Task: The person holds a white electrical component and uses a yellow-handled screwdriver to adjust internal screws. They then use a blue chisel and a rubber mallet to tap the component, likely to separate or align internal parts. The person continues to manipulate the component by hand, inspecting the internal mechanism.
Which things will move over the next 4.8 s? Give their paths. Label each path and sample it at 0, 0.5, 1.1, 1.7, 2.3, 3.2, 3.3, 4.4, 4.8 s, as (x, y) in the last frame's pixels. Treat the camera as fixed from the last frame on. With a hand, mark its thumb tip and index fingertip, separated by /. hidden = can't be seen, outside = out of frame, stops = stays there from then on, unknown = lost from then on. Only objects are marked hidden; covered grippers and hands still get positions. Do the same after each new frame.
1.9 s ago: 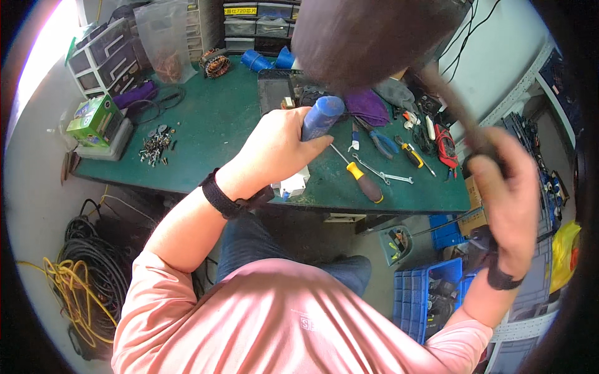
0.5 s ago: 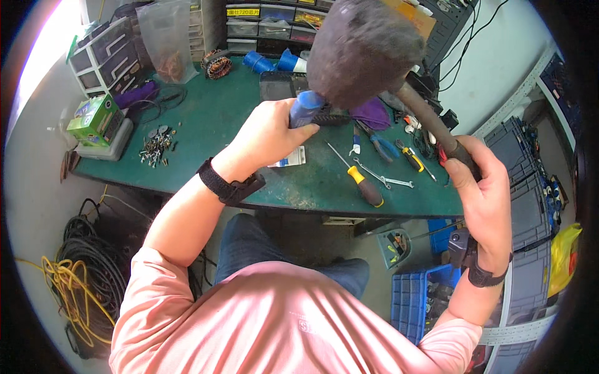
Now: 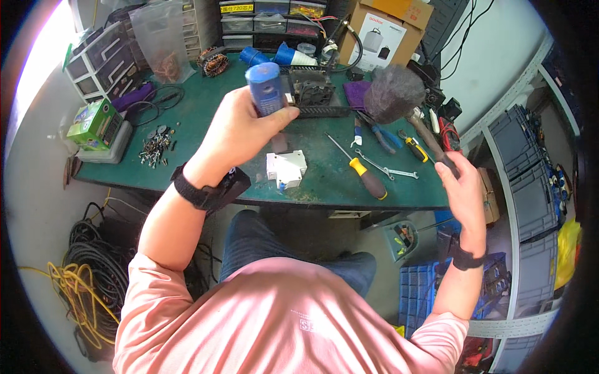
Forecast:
blue-handled chisel: (270, 101) (189, 115) (282, 128) (404, 137) (405, 156) (383, 143) (382, 141) (286, 85) (280, 81)
black rubber mallet: (412, 114) (399, 123) (399, 131) (401, 137) stops
white circuit breaker: (285, 167) (285, 167) (285, 167) (288, 165) (284, 160) (279, 151) (279, 150) stops
left hand: (289, 111)/(280, 111) (203, 96)/(201, 98) (295, 120)/(299, 120) (282, 182)/(284, 138) (280, 159)/(271, 139) (273, 129)/(261, 148) (276, 130)/(263, 148) (271, 62)/(269, 65) (302, 51)/(294, 60)
right hand: (434, 165)/(439, 159) (415, 152)/(423, 147) (413, 153)/(418, 142) (389, 157)/(380, 150) (391, 174)/(383, 165) (366, 161)/(358, 155) (364, 159)/(356, 153) (267, 95)/(265, 101) (262, 108)/(264, 102)

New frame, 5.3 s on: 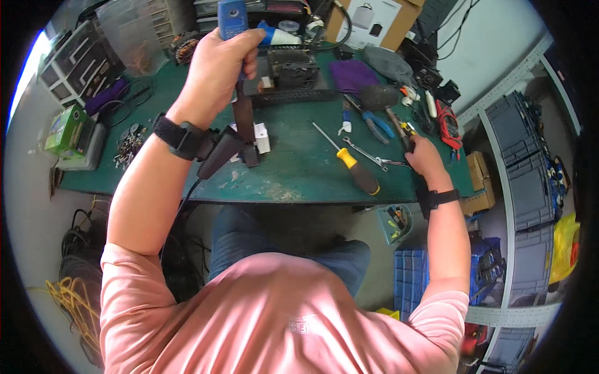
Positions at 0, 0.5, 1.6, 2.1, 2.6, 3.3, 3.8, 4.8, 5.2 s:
blue-handled chisel: (238, 70) (243, 53) (243, 64) (238, 56) (237, 47) (207, 75) (153, 97) (338, 131) (378, 102)
black rubber mallet: (392, 117) (414, 74) hidden hidden hidden (455, 47) (386, 92) (392, 111) (392, 111)
left hand: (261, 32)/(251, 47) (275, 47)/(266, 61) (278, 59)/(267, 70) (270, 52)/(263, 63) (269, 43)/(260, 57) (226, 17)/(214, 40) (157, 45)/(156, 60) (331, 164)/(346, 147) (251, 151)/(238, 109)
right hand: (408, 152)/(411, 141) (444, 125)/(445, 113) unknown

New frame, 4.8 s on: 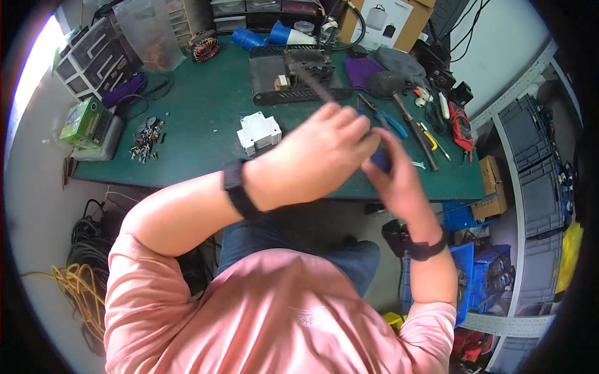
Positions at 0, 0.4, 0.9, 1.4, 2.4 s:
blue-handled chisel: (351, 126) (391, 101) (375, 121) stops
white circuit breaker: (258, 133) (265, 129) (265, 130) (298, 165) (292, 194)
left hand: (344, 159)/(359, 142) (266, 146)/(253, 105) (269, 149)/(265, 103) (292, 194)/(290, 136) (299, 188)/(299, 169)
right hand: (365, 167)/(378, 129) (394, 122)/(403, 113) (343, 144)/(350, 119) (290, 195)/(299, 147) (285, 197)/(289, 173)

